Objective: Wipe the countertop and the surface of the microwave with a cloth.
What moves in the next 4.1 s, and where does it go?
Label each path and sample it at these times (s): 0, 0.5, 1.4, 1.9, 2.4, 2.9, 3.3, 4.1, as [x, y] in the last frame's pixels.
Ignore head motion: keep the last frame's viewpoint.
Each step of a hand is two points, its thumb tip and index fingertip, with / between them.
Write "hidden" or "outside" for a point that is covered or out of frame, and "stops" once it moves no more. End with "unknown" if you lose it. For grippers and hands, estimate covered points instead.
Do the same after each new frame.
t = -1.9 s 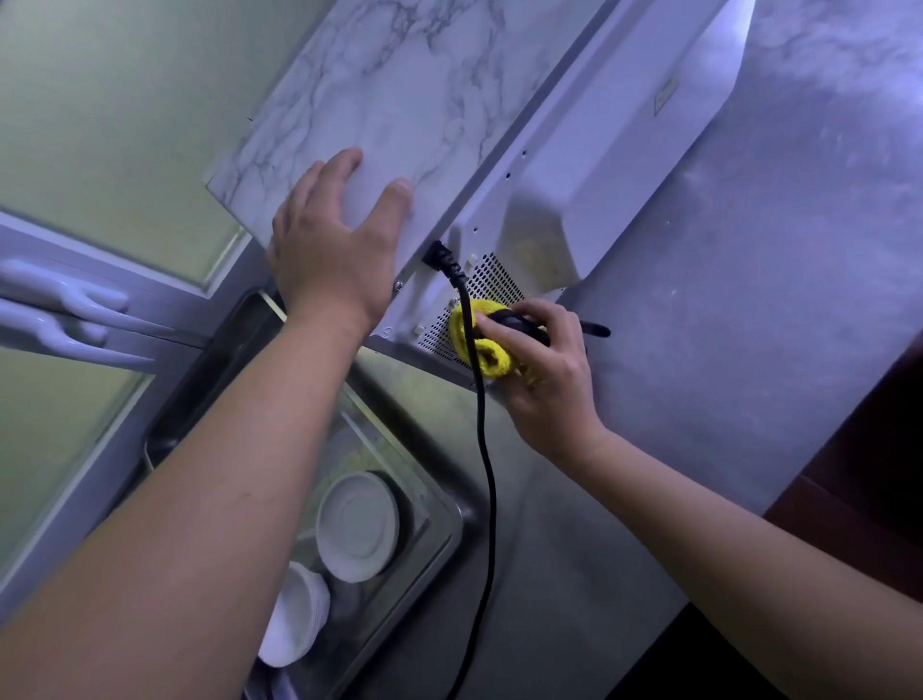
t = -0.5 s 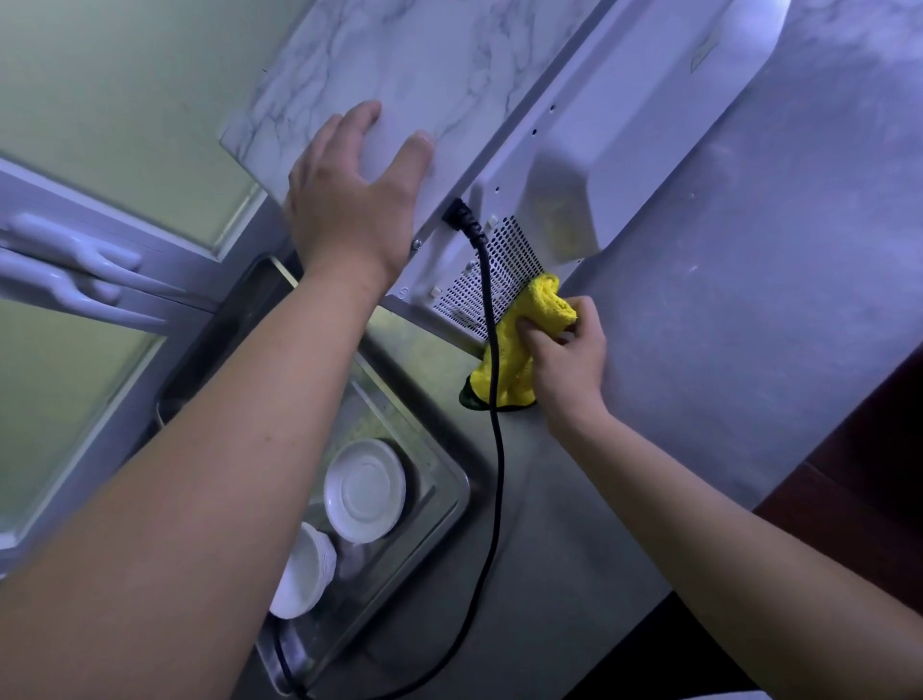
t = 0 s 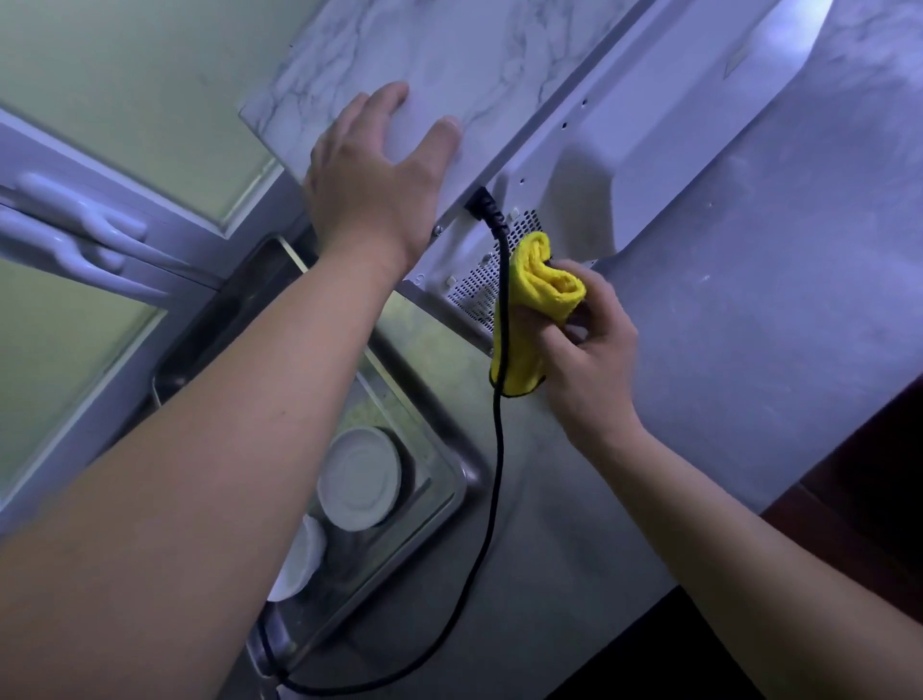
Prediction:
yellow cloth with black trim: [531, 309] [493, 317] [601, 343] [591, 298] [506, 395] [700, 452] [855, 424] outside
left hand: [447, 112]/[407, 81] [447, 114]/[410, 84] [445, 112]/[408, 84] [442, 112]/[405, 81] [442, 115]/[406, 85] [439, 120]/[400, 88] [439, 124]/[400, 91] outside
right hand: [523, 312]/[541, 268] [482, 328]/[481, 283] [598, 325]/[600, 305] [597, 293]/[605, 261] [511, 383]/[510, 367] [700, 428]/[704, 398] [857, 377]/[858, 338] outside

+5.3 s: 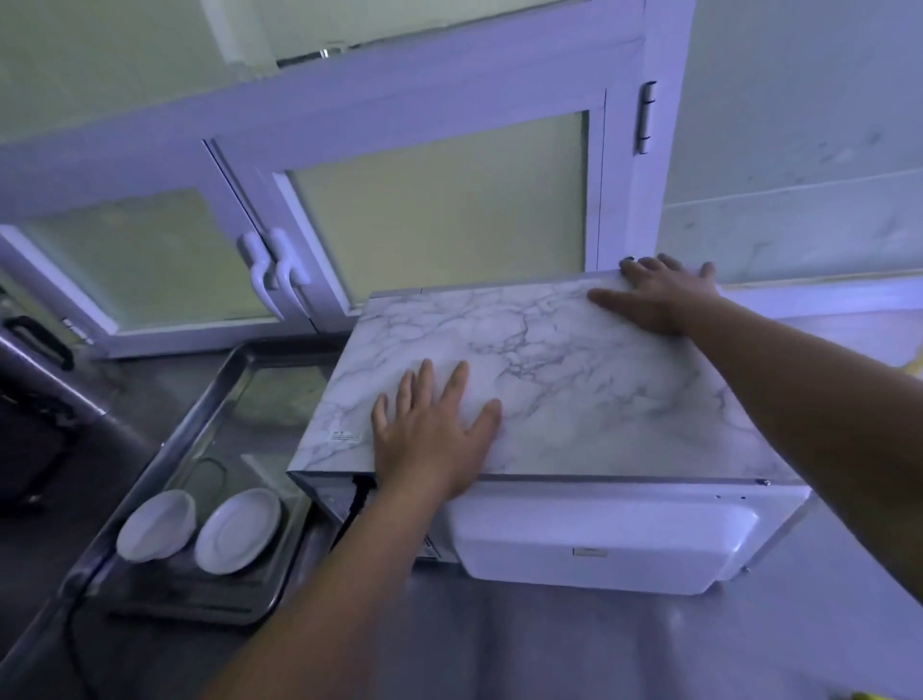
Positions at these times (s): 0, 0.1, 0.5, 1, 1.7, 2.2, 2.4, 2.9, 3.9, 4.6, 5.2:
yellow cloth with black trim: [870, 696] [870, 696] [870, 696] [870, 696] [870, 696] [870, 696] [870, 696] [870, 696] [870, 696] [870, 696] outside
microwave with marble-patterned top: [545, 419] [546, 419] [530, 425] [495, 466] [463, 546] [440, 579] [440, 578] [459, 518] [468, 435] [457, 432] [457, 432]
left hand: [493, 400]/[459, 358] [493, 400]/[462, 359] [465, 406]/[449, 363] [399, 411]/[415, 363] [367, 402]/[357, 361] [325, 528]/[314, 461] [313, 527]/[317, 469] [337, 462]/[354, 435] [367, 361]/[389, 345] [455, 536]/[467, 474] [457, 566]/[462, 507]
right hand: [592, 290]/[623, 272] [590, 286]/[623, 279] [606, 301]/[641, 278] [628, 392]/[685, 373] [568, 678]/[637, 604] outside outside outside/[462, 651] [419, 532]/[432, 484] outside outside

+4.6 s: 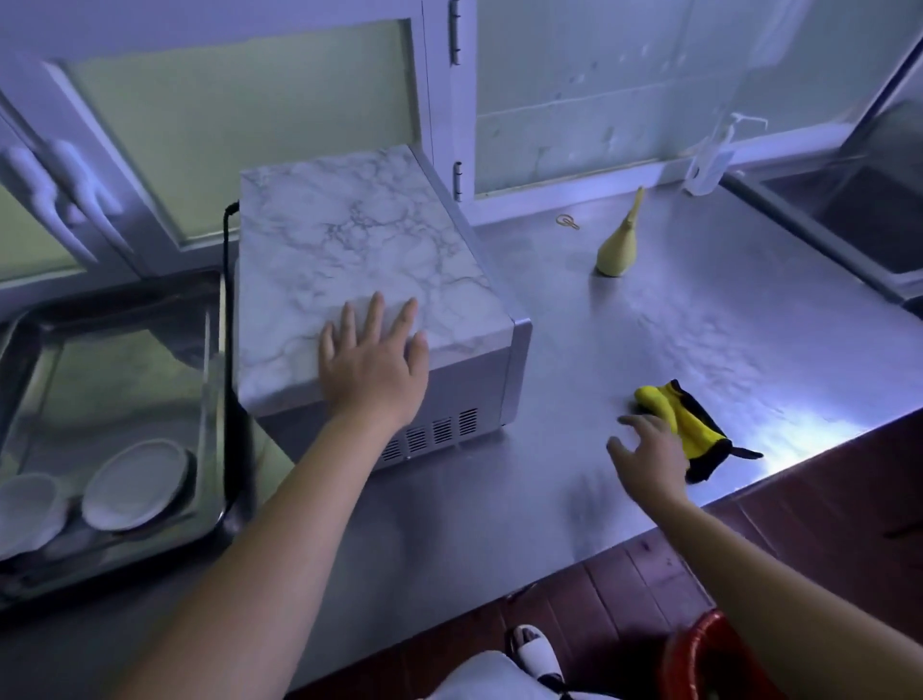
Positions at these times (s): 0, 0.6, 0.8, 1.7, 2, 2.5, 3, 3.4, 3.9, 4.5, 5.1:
yellow cloth with black trim: [687, 429] [666, 435] [647, 418] [537, 436] [416, 475] [390, 559] [419, 571] [422, 524] [506, 434] [512, 330] [296, 400]
left hand: [417, 336]/[409, 300] [429, 346]/[414, 319] [524, 402]/[537, 387] [541, 430]/[536, 408] [419, 476]/[431, 434] [365, 539]/[397, 488] [395, 585]/[417, 511] [425, 573]/[449, 485] [372, 317]/[381, 292] [348, 306]/[355, 276] [345, 304]/[353, 275]
right hand: [610, 444]/[619, 425] [661, 425]/[673, 416] [641, 412]/[641, 395] [564, 433]/[570, 376] [420, 488]/[423, 411] [396, 536]/[420, 494] [443, 549]/[461, 500] [424, 498]/[427, 473] [571, 411]/[518, 392] [490, 328]/[546, 320] [219, 389]/[325, 382]

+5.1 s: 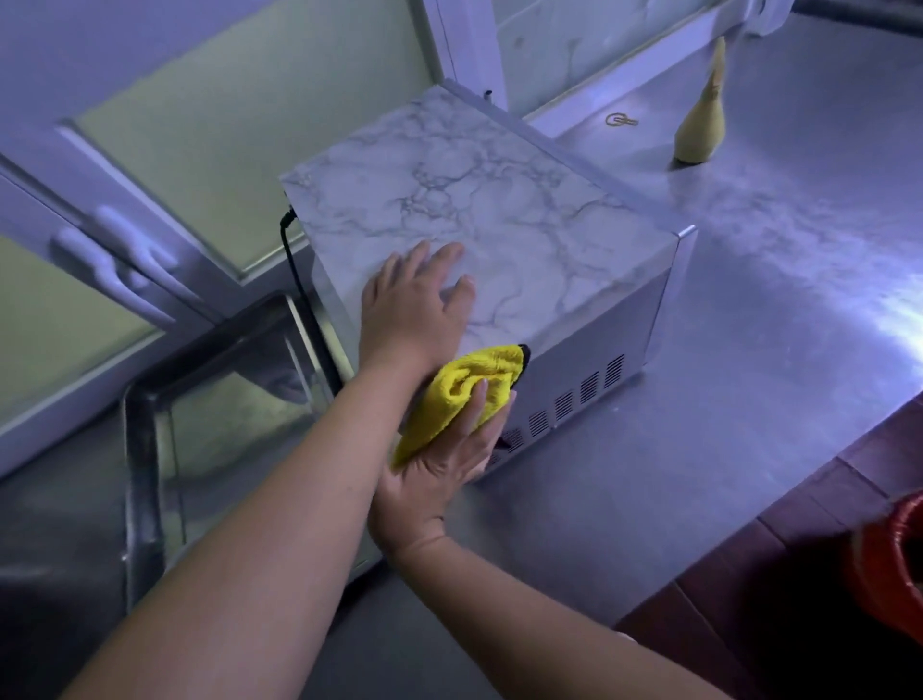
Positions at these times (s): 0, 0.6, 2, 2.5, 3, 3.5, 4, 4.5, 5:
yellow cloth with black trim: [461, 401] [474, 554] [557, 369] [453, 440] [635, 467] [684, 254] [539, 415] [445, 473] [681, 443]
right hand: [376, 412]/[485, 372] [488, 562]/[459, 527] [547, 356]/[599, 347] [474, 405]/[517, 413] [689, 415]/[624, 420] [646, 271]/[701, 235] [557, 389]/[581, 406] [482, 435]/[419, 440] [707, 392]/[665, 395]

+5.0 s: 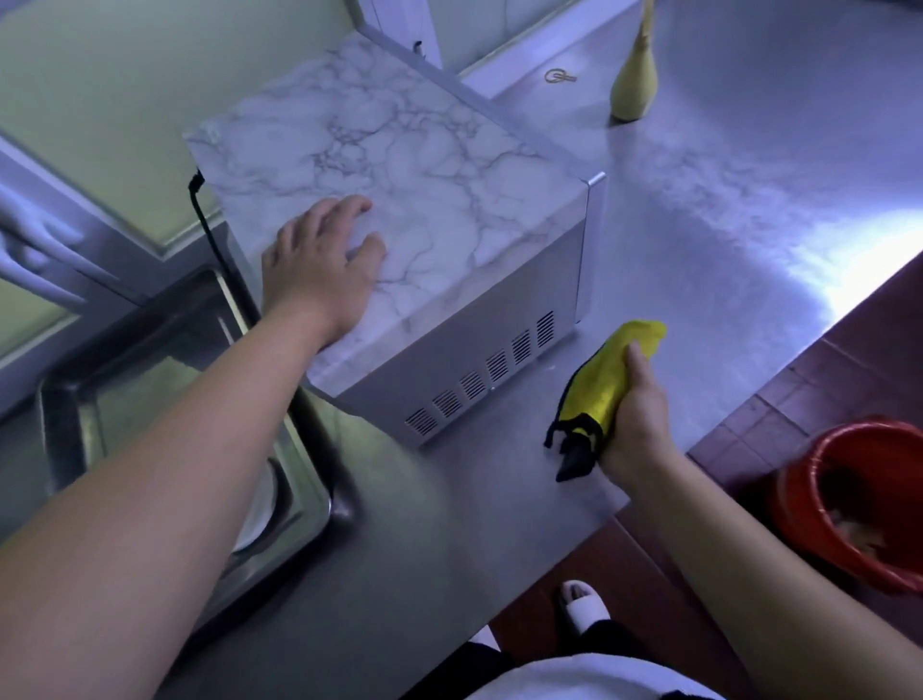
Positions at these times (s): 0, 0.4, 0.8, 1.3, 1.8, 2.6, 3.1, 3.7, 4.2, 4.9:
yellow cloth with black trim: [603, 393] [575, 219] [559, 324] [377, 456] [468, 498] [577, 232] [500, 362] [373, 471] [545, 501] [763, 495]
left hand: [373, 238]/[368, 204] [374, 238]/[368, 204] [372, 236]/[370, 205] [372, 237]/[370, 209] [373, 235]/[367, 205] [371, 235]/[365, 203] [371, 234]/[366, 203] [371, 234]/[361, 203] [373, 234]/[358, 204] [509, 243]/[469, 185]
right hand: [624, 341]/[590, 348] [542, 245]/[588, 201] [568, 310]/[590, 310] [403, 425]/[427, 439] [501, 433]/[450, 456] [549, 271]/[586, 195] [507, 325]/[548, 323] [423, 425]/[368, 437] [543, 480]/[526, 477] [772, 480]/[770, 459]

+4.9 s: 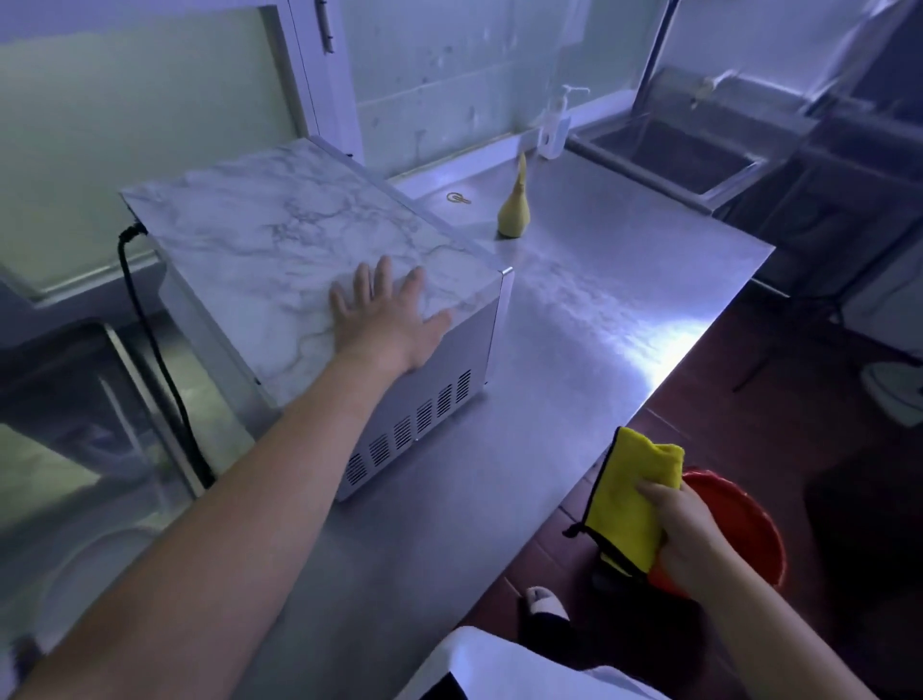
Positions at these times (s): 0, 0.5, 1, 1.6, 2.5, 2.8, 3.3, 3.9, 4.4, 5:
yellow cloth with black trim: [630, 501] [635, 361] [627, 333] [627, 323] stops
microwave with marble-patterned top: [320, 296] [320, 296] [320, 296] [320, 296] [355, 296] [344, 303] [351, 311] [402, 323] [438, 330] [470, 302]
left hand: [449, 308]/[416, 265] [512, 284]/[465, 230] [520, 281]/[470, 226] [349, 295]/[304, 296] [341, 291]/[279, 285] [342, 298]/[286, 291] [333, 300]/[282, 295] [328, 309]/[266, 302] [323, 312]/[253, 297] [434, 392]/[354, 392]
right hand: [634, 489]/[631, 475] [630, 348]/[627, 342] [602, 378]/[589, 343] [520, 239]/[503, 231] [278, 145]/[292, 139] [268, 147]/[281, 148] [299, 152]/[309, 150] [407, 162]/[416, 160] [493, 191]/[500, 190] [499, 284]/[506, 234]

